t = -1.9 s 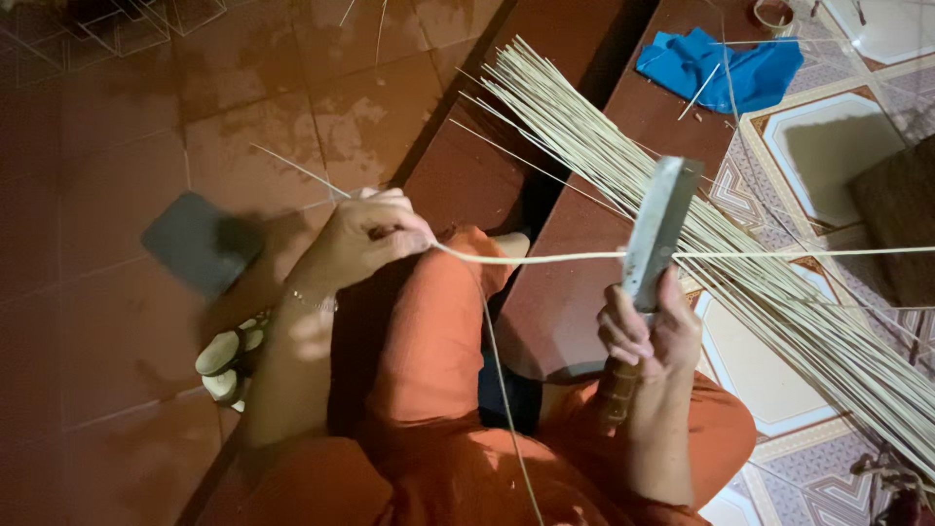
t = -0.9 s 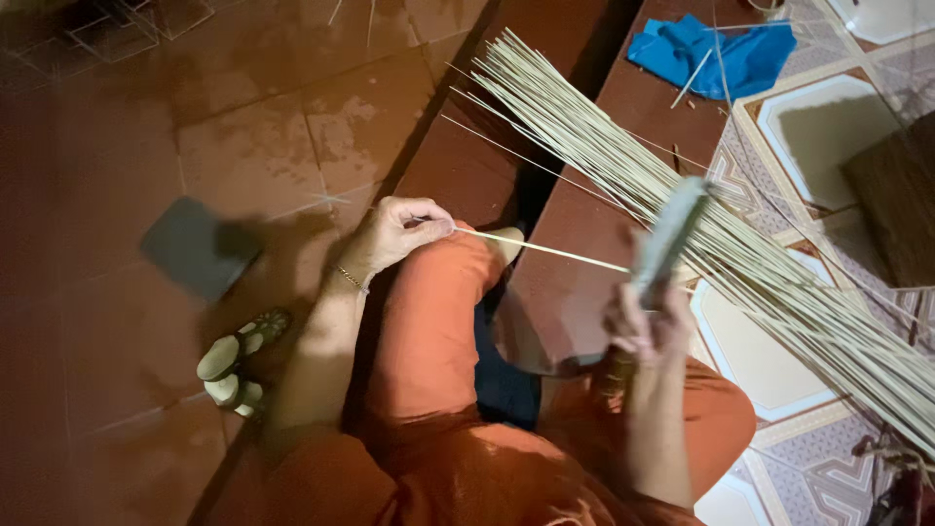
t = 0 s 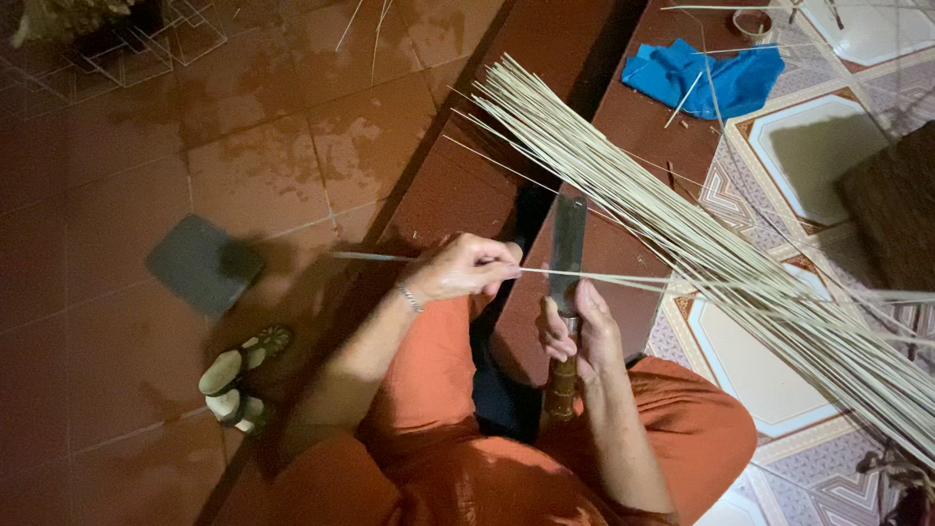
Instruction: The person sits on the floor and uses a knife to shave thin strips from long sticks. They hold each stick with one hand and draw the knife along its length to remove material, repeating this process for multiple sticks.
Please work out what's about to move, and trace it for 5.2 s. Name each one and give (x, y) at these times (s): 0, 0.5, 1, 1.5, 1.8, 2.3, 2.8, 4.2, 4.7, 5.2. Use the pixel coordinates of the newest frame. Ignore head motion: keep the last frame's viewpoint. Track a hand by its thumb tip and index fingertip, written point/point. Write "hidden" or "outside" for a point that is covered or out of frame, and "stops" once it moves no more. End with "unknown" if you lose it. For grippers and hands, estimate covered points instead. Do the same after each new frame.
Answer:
wooden-handled knife: (562, 302) (511, 323) (523, 311) (492, 325) (501, 318) (493, 318) (472, 366) (564, 298) (555, 260) (648, 275)
thin bamboo strip: (614, 278) (608, 278) (602, 257) (599, 259) (599, 258) (595, 268) (601, 261) (375, 212) (362, 280) (565, 235)
thin bamboo strip: hidden (638, 285) (630, 254) (622, 273) (621, 266) (616, 275) (619, 258) (414, 208) (394, 275) (585, 238)
left hand: (516, 272)/(515, 278) (489, 297)/(488, 307) (462, 293)/(462, 301) (470, 302)/(470, 310) (452, 303)/(454, 306) (454, 302)/(444, 256) (523, 291)/(529, 282) (367, 216)/(373, 212) (315, 289)/(319, 284) (414, 215)/(418, 197)
right hand: (586, 282)/(545, 270) (528, 298)/(497, 300) (537, 286)/(496, 291) (500, 300)/(479, 305) (517, 292)/(478, 301) (499, 291)/(479, 299) (463, 320)/(453, 344) (577, 275)/(543, 266) (575, 236)/(532, 225) (671, 256)/(626, 244)

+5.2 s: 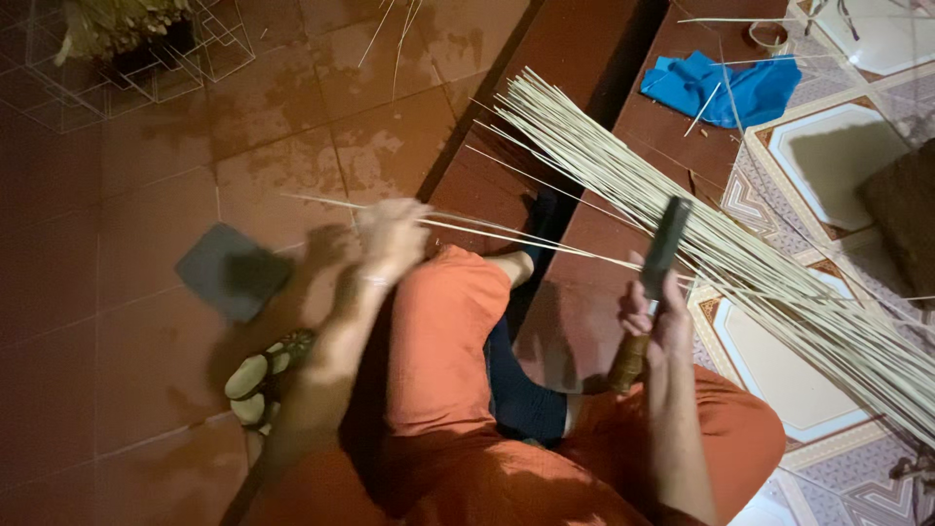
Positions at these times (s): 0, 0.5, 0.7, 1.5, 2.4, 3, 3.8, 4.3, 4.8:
wooden-handled knife: (653, 289) (718, 315) (738, 317) (672, 321) (497, 318) (557, 293) (616, 275) (546, 299) (613, 288)
thin bamboo strip: (570, 250) (623, 280) (622, 277) (507, 244) (533, 252) (572, 262) (583, 264) (565, 273) (573, 281)
thin bamboo strip: (584, 254) (669, 291) (668, 286) (653, 267) (753, 310) stops
left hand: (421, 232)/(425, 214) (563, 271)/(563, 276) (580, 269)/(582, 268) (526, 243)/(528, 243) (462, 296)/(456, 297) (488, 296)/(488, 297) (422, 319)/(423, 319) (516, 301)/(517, 296) (480, 318)/(484, 316)
right hand: (676, 269)/(631, 258) (746, 302)/(697, 294) (769, 307)/(729, 308) (678, 312)/(671, 312) (494, 307)/(488, 281) (557, 289)/(556, 274) (620, 264)/(623, 255) (551, 296)/(553, 289) (614, 282)/(618, 271)

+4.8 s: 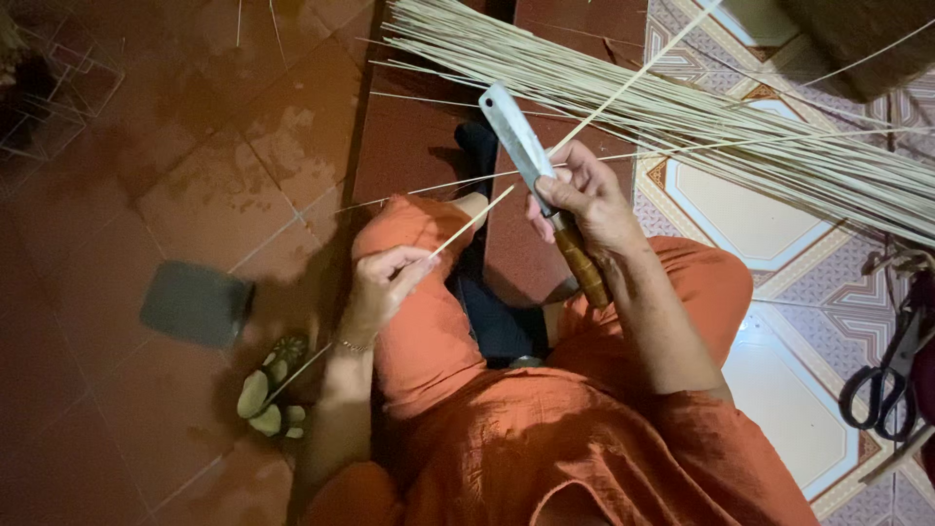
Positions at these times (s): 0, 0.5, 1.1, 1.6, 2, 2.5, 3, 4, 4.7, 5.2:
wooden-handled knife: (542, 187) (582, 169) (634, 146) (631, 156) (514, 217) (555, 183) (532, 201) (696, 141) (523, 220) (551, 200)
thin bamboo strip: (504, 194) (517, 187) (474, 224) (394, 241) (450, 222) (430, 234) (475, 216) (389, 237) (378, 255) (383, 258)
left hand: (429, 264)/(433, 260) (392, 287)/(400, 288) (370, 293)/(377, 295) (380, 261)/(385, 255) (443, 228)/(447, 217) (413, 245)/(418, 234) (460, 247)/(460, 227) (395, 234)/(400, 230) (471, 209)/(476, 199) (464, 217)/(469, 208)
right hand: (541, 180)/(543, 168) (580, 159)/(582, 150) (639, 132)/(645, 123) (624, 141)/(614, 116) (509, 206)/(495, 182) (556, 177)/(550, 162) (528, 194)/(525, 184) (698, 117)/(691, 105) (517, 211)/(510, 189) (547, 191)/(541, 169)

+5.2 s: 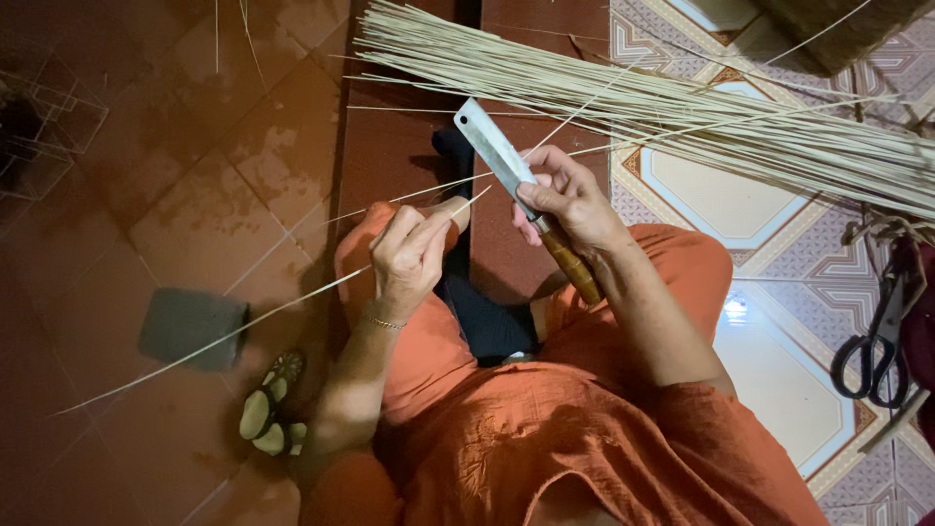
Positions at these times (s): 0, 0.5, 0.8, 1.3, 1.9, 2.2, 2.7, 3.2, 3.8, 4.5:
wooden-handled knife: (526, 197) (548, 183) (511, 214) (556, 182) (612, 161) (554, 191) (541, 202) (507, 216) (554, 193) (601, 170)
thin bamboo strip: (365, 269) (405, 250) (437, 236) (407, 259) (423, 240) (443, 228) (415, 249) (516, 179) (519, 193) (518, 199)
left hand: (442, 221)/(445, 212) (444, 227)/(445, 214) (470, 212)/(469, 205) (450, 226)/(454, 218) (443, 218)/(445, 211) (465, 225)/(463, 200) (441, 222)/(440, 218) (472, 217)/(468, 214) (448, 245)/(450, 238) (400, 270)/(404, 267)
right hand: (521, 189)/(514, 168) (539, 172)/(540, 160) (507, 206)/(501, 186) (553, 172)/(557, 159) (602, 152)/(602, 132) (544, 178)/(544, 164) (531, 190)/(522, 155) (502, 211)/(495, 196) (556, 182)/(554, 172) (609, 159)/(605, 162)

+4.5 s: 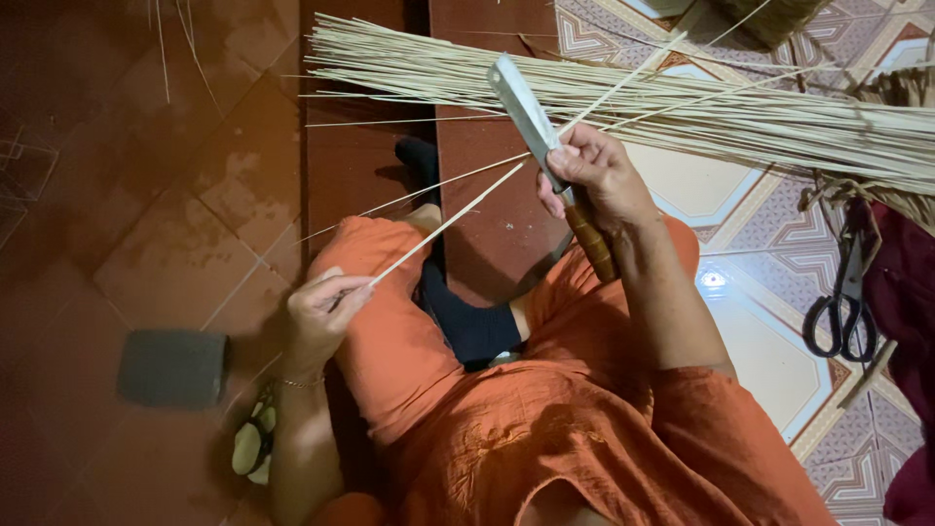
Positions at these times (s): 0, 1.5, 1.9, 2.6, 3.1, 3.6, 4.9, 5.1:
wooden-handled knife: (551, 165) (603, 154) (477, 244) (505, 213) (555, 171) (585, 132) (685, 154) (690, 164)
thin bamboo strip: (475, 202) (492, 195) (484, 206) (433, 243) (415, 239) (401, 210) (333, 233) (334, 212)
left hand: (365, 286)/(369, 282) (391, 262)/(393, 264) (436, 240)/(433, 239) (404, 264)/(408, 262) (333, 292)/(337, 286) (301, 270)/(307, 257) (341, 228)/(345, 220) (376, 185)/(378, 176)
right hand: (557, 153)/(554, 157) (599, 133)/(605, 139) (471, 238)/(464, 221) (505, 199)/(503, 195) (559, 157)/(556, 159) (580, 119)/(579, 117) (713, 94)/(704, 87) (724, 114)/(709, 98)

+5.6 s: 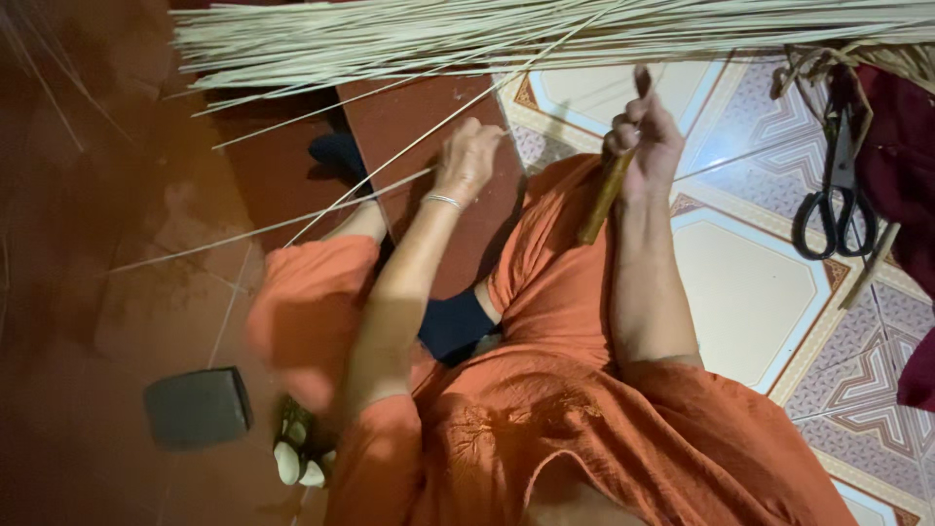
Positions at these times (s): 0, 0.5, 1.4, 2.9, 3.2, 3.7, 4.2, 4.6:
wooden-handled knife: (618, 158) (602, 128) (506, 144) (399, 183) (392, 200) (388, 225) (415, 190) (454, 176)
thin bamboo strip: (387, 188) (314, 229) stops
thin bamboo strip: (489, 91) (485, 104) (430, 135) (324, 246) (321, 269) (323, 289) (313, 314) (304, 289)
left hand: (494, 141)/(498, 138) (484, 112)/(481, 102) (403, 151)/(401, 141) (239, 373)/(239, 363) (276, 348)/(276, 327) (329, 288)/(333, 281) (313, 323)/(318, 316) (303, 296)/(313, 291)
right hand: (657, 97)/(645, 72) (617, 97)/(602, 74) (507, 134)/(497, 95) (394, 175)/(393, 164) (384, 193)/(382, 183) (382, 219)/(377, 207) (413, 181)/(413, 171) (444, 163)/(422, 124)

